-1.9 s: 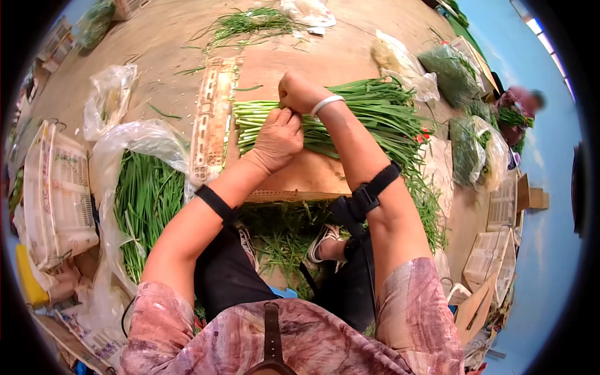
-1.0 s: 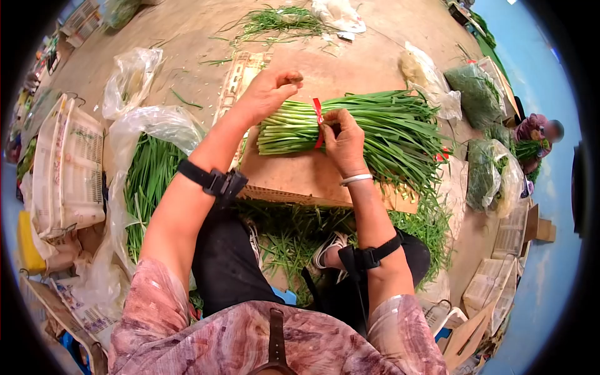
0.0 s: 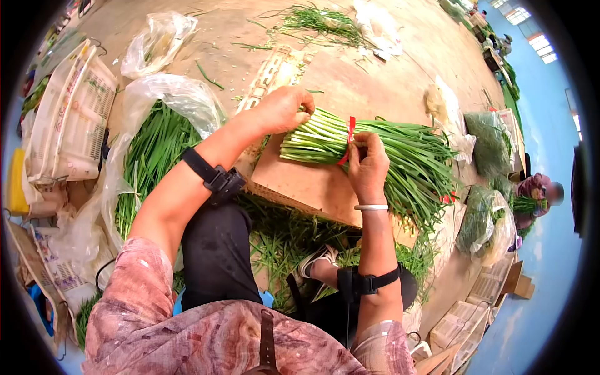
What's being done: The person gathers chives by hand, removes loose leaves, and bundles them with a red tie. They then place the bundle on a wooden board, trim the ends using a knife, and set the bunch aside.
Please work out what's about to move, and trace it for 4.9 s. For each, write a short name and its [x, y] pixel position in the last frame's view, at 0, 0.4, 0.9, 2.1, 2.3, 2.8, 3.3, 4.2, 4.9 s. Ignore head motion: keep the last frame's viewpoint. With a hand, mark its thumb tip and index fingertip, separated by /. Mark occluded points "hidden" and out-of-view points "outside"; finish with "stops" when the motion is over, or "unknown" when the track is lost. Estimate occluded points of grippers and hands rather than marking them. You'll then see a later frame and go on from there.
bundle of green chives: [367, 148] [374, 149] [370, 152] [381, 177] [350, 142] [351, 154] [344, 148] [296, 131] [299, 135]
red plastic tie: [350, 139] [348, 147] hidden hidden hidden [343, 173] hidden hidden hidden
knife with wooden handle: hidden hidden hidden hidden [360, 291] [360, 291] [367, 288] [410, 230] [388, 211]
left hand: [307, 115]/[311, 106] [353, 123]/[355, 110] [351, 143]/[353, 136] [469, 183]/[491, 106] [364, 173]/[407, 141] [352, 185]/[399, 152] [347, 192]/[391, 154] [354, 188]/[367, 171] [355, 187]/[368, 174]
right hand: [353, 142]/[358, 138] [354, 143]/[361, 140] [351, 122]/[353, 117] [494, 251]/[492, 225] [434, 262]/[430, 260] [332, 297]/[338, 299] [340, 297]/[337, 305] [378, 266]/[376, 270] [364, 244]/[368, 248]

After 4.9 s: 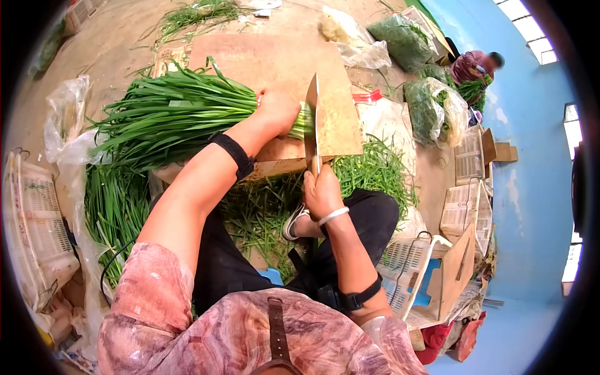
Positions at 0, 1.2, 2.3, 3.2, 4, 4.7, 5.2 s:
bundle of green chives: [204, 112] [213, 107] [87, 335] hidden hidden hidden hidden
knife with wooden handle: [312, 129] [338, 119] hidden hidden hidden hidden hidden
right hand: [307, 169]/[314, 171] [327, 142]/[327, 144] outside/[76, 366] unknown

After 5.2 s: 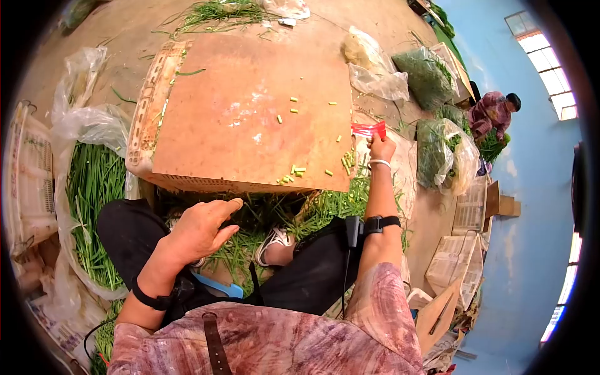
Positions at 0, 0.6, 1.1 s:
red plastic tie: [369, 129] [413, 131] [240, 132]
left hand: [232, 227]/[239, 201] [195, 191]/[186, 154] [209, 186]/[218, 192]
right hand: [373, 129]/[369, 134] [486, 137]/[488, 114] [292, 43]/[277, 32]

